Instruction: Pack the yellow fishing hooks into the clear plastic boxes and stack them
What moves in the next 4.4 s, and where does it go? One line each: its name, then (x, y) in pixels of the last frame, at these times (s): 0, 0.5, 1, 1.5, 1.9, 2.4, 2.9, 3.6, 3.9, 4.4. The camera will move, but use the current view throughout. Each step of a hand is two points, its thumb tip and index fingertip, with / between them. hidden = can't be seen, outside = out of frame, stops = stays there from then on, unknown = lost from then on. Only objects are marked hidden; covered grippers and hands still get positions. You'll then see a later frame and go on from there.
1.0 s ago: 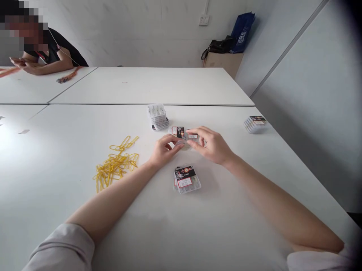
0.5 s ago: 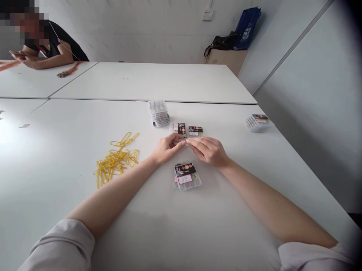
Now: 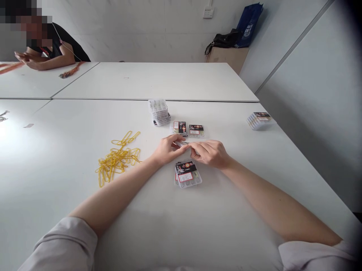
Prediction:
clear plastic box of yellow fishing hooks: (186, 143) (185, 143) (181, 138) (185, 133) (183, 136) (181, 139) (179, 139) (179, 139) (178, 139) (175, 137)
left hand: (189, 146)/(185, 142) (188, 146)/(187, 142) (163, 123)/(176, 133) (159, 121)/(166, 129) (171, 129)/(180, 133) (178, 132)/(182, 135) (187, 140)/(185, 136) (186, 140)/(186, 136) (186, 141)/(184, 137) (183, 138)/(181, 134)
right hand: (193, 146)/(190, 147) (191, 148)/(187, 147) (189, 145)/(186, 133) (195, 135)/(194, 143) (194, 137)/(194, 143) (190, 144)/(196, 146) (188, 146)/(194, 147) (188, 143)/(192, 147) (187, 145)/(191, 149) (189, 145)/(184, 136)

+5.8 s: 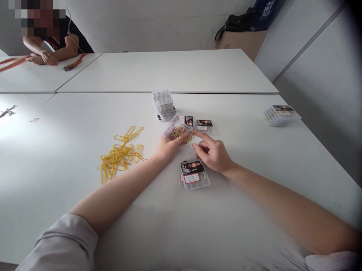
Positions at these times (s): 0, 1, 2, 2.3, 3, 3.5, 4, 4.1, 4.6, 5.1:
left hand: (191, 133)/(188, 130) (191, 134)/(188, 131) (191, 132)/(192, 135) (190, 132)/(190, 135) (189, 132)/(189, 133) (189, 132)/(188, 131) (187, 130)/(187, 129) (187, 130)/(187, 129) (191, 133)/(191, 133) (181, 126)/(187, 131)
right hand: (195, 146)/(189, 132) (194, 146)/(190, 133) (195, 145)/(191, 130) (195, 145)/(191, 131) (190, 147)/(189, 132) (193, 146)/(191, 127) (195, 141)/(196, 140) (194, 141)/(196, 142) (193, 143)/(200, 150) (192, 146)/(193, 147)

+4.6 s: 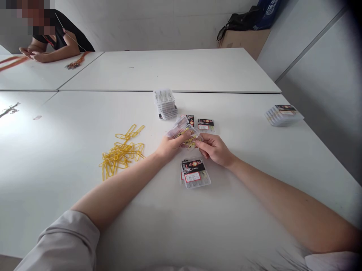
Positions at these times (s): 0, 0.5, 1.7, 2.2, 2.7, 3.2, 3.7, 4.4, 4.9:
clear plastic box of yellow fishing hooks: (186, 136) (187, 136) (192, 132) stops
left hand: (192, 132)/(192, 132) (183, 125)/(188, 130) (184, 132)/(193, 137) stops
right hand: (194, 142)/(201, 149) (193, 144)/(194, 146) (203, 132)/(207, 143) (202, 133)/(206, 143) (204, 135)/(203, 137) (205, 135)/(204, 138) (204, 136)/(201, 137) (203, 137)/(204, 141) (202, 137)/(205, 145)

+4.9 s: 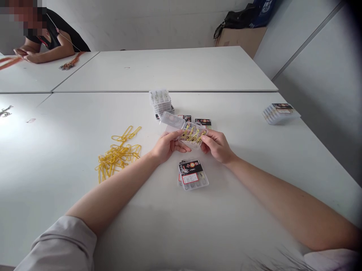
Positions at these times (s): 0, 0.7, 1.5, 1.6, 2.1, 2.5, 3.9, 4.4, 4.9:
clear plastic box of yellow fishing hooks: (190, 132) (188, 136) (188, 137) (188, 137) (188, 142) (189, 143) (191, 146) stops
left hand: (182, 131)/(188, 137) (186, 129)/(184, 140) (192, 134)/(185, 140) (191, 134)/(186, 140) (193, 140)/(187, 142) (194, 143)/(188, 144) stops
right hand: (200, 137)/(202, 145) (198, 142)/(202, 151) (196, 144)/(202, 152) (196, 144)/(202, 152) (191, 145)/(200, 152) (195, 140)/(203, 150) (193, 142)/(202, 149) stops

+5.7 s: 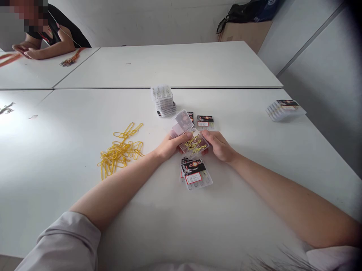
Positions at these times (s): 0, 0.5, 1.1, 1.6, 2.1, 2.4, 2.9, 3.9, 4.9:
clear plastic box of yellow fishing hooks: (192, 142) (186, 138) (176, 131) (175, 129) (185, 124) (188, 123) (191, 120) (189, 124) (191, 125)
left hand: (194, 133)/(194, 136) (189, 132)/(191, 134) (179, 124)/(177, 129) (178, 122)/(176, 126) (180, 117)/(187, 128) (189, 137)/(187, 140) (184, 142)/(192, 131) (177, 121)/(192, 123) (183, 121)/(191, 128)
right hand: (202, 130)/(200, 147) (208, 126)/(198, 147) (205, 128)/(198, 148) (201, 131)/(198, 148) (204, 128)/(196, 146) (201, 129)/(196, 142) (204, 125)/(198, 138) (197, 132)/(199, 143) (196, 136)/(196, 144)

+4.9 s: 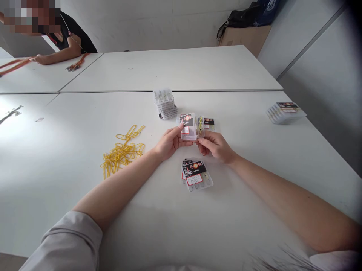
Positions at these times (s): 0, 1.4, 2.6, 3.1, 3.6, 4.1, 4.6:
clear plastic box of yellow fishing hooks: (192, 127) (193, 132) (189, 128) (187, 123) (200, 130) (194, 174) (192, 163)
left hand: (183, 123)/(192, 130) (193, 132)/(194, 132) (198, 138)/(190, 119) (179, 128)/(183, 122) (189, 132)/(197, 130) (182, 130)/(190, 127) (181, 130)/(188, 127)
right hand: (196, 138)/(197, 146) (200, 131)/(202, 133) (196, 128)/(189, 125) (194, 135)/(200, 118) (196, 139)/(204, 113) (199, 193)/(183, 163) (198, 177)/(183, 150)

